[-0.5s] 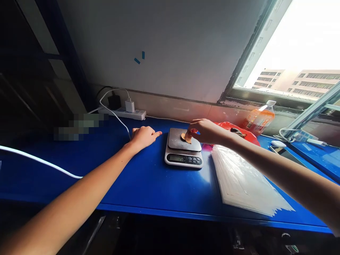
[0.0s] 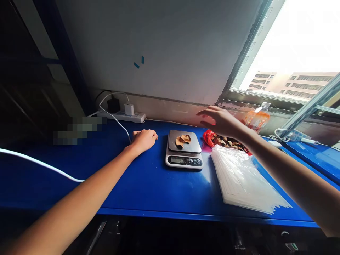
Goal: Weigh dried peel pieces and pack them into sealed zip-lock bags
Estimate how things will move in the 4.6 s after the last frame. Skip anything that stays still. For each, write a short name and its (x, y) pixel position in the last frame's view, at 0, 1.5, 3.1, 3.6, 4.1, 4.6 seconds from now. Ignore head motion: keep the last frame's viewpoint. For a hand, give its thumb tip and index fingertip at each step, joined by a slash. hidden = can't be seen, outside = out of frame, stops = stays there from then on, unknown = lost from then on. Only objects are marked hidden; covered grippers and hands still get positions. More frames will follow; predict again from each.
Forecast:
left hand: (156, 136)/(157, 141) (160, 138)/(160, 133) (160, 139)/(160, 138) (159, 134)/(160, 136) (158, 137)/(156, 138) (161, 129)/(157, 135)
right hand: (202, 122)/(197, 116) (202, 130)/(198, 129) unknown

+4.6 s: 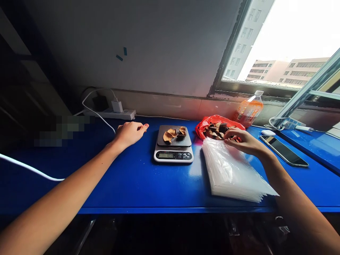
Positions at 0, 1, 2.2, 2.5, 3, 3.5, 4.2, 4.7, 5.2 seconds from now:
clear zip-lock bag: (233, 167) (246, 203) (214, 225) (212, 224) (180, 189) (153, 164) (139, 176) (142, 176) (138, 183)
left hand: (148, 125)/(145, 132) (201, 173)/(198, 154) (173, 171)/(173, 153) (146, 167)/(145, 154) (134, 140)/(132, 149) (143, 144)/(154, 136) (158, 149)/(161, 137) (162, 154)/(166, 154) (157, 157)/(163, 160)
right hand: (225, 142)/(226, 143) (222, 152)/(214, 153) (197, 178)/(195, 177) (198, 176)/(196, 177) (200, 156)/(203, 163) (178, 138)/(178, 139) (151, 145)/(165, 140) (166, 160)/(171, 146) (165, 165)/(165, 157)

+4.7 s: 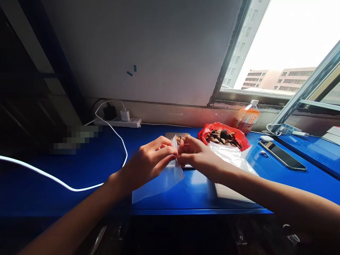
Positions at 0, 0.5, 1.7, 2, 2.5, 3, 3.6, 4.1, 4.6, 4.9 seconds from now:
dark curled dried peel piece: (187, 140) (187, 140) hidden hidden hidden hidden (161, 132) (165, 132) (158, 142) (154, 149)
clear zip-lock bag: (158, 177) (155, 183) (160, 169) (158, 162) (149, 143) (146, 150) (148, 155) (150, 156) (150, 156) (147, 154)
left hand: (174, 157)/(177, 157) (170, 160)/(174, 163) (175, 176)/(181, 156) (173, 178)/(178, 143) (163, 147)/(155, 114) (166, 154)/(157, 121) (172, 148)/(151, 113) (173, 151)/(156, 117) (171, 149)/(153, 116) (169, 148)/(151, 116)
right hand: (178, 163)/(181, 150) (177, 167)/(177, 160) (175, 189)/(172, 149) (172, 165)/(167, 151) (166, 150)/(172, 140) (172, 137)/(175, 137) (155, 124)/(157, 126) (158, 136)/(161, 127) (157, 139)/(155, 134) (163, 144)/(161, 144)

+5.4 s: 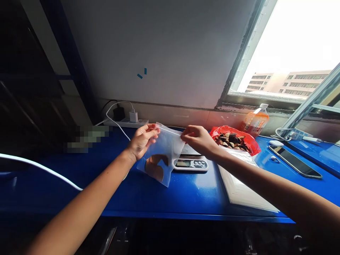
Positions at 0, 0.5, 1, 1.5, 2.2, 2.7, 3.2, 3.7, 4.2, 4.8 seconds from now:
tan cup-shaped dried peel piece: (153, 170) (158, 171) (162, 172) (149, 163) (139, 157) (134, 152) stops
tan dried peel piece: (158, 174) (167, 177) (171, 180) (157, 168) (147, 160) (143, 152) stops
dark curled dried peel piece: (158, 161) (169, 168) (175, 169) (162, 161) (148, 152) (142, 147) stops
clear zip-lock bag: (161, 154) (166, 158) (169, 161) (158, 150) (145, 144) (141, 145) stops
dark and tan dried peel piece: hidden hidden hidden hidden hidden hidden hidden (233, 128) (225, 130) (219, 135)
left hand: (161, 131)/(158, 128) (160, 130)/(159, 131) (167, 133)/(166, 133) (157, 124)/(156, 124) (137, 121)/(134, 122) (146, 130)/(147, 125) (155, 142)/(150, 140) (156, 147)/(149, 138) stops
right hand: (183, 138)/(182, 140) (184, 138)/(183, 130) (170, 135)/(166, 125) (179, 133)/(177, 123) (245, 125)/(241, 123) (233, 136)/(227, 130) (231, 136)/(226, 136) (236, 128)/(229, 126) (226, 130)/(229, 135) (219, 136)/(216, 138)

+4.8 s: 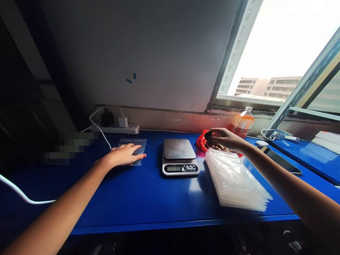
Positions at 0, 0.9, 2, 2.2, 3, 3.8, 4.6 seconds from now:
dark and tan dried peel piece: (209, 138) (183, 148) (179, 149) stops
brown curved dried peel piece: hidden hidden hidden hidden (215, 137) (204, 143) (185, 144)
left hand: (147, 154)/(140, 145) (146, 147)/(139, 150) (178, 165)/(179, 156) (177, 158)/(177, 149) (155, 150)/(154, 145) (153, 157)/(153, 150) (154, 160)/(155, 152)
right hand: (208, 140)/(206, 141) (183, 149)/(179, 147) (224, 139)/(226, 142) (219, 138)/(218, 139) (219, 136)/(217, 137) (206, 140)/(209, 142) (188, 140)/(189, 139)

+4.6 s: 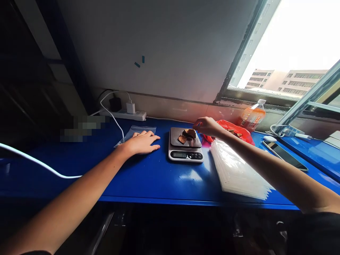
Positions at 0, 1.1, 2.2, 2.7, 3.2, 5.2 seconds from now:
left hand: (159, 147)/(160, 140) (156, 142)/(152, 134) (152, 139)/(150, 133) (151, 139)/(150, 132) (153, 141)/(152, 134) (150, 140)/(150, 134)
right hand: (194, 130)/(194, 130) (231, 133)/(229, 131) (224, 137)/(220, 137) (229, 141)/(226, 142) (236, 144)/(234, 143) (239, 144)/(238, 143)

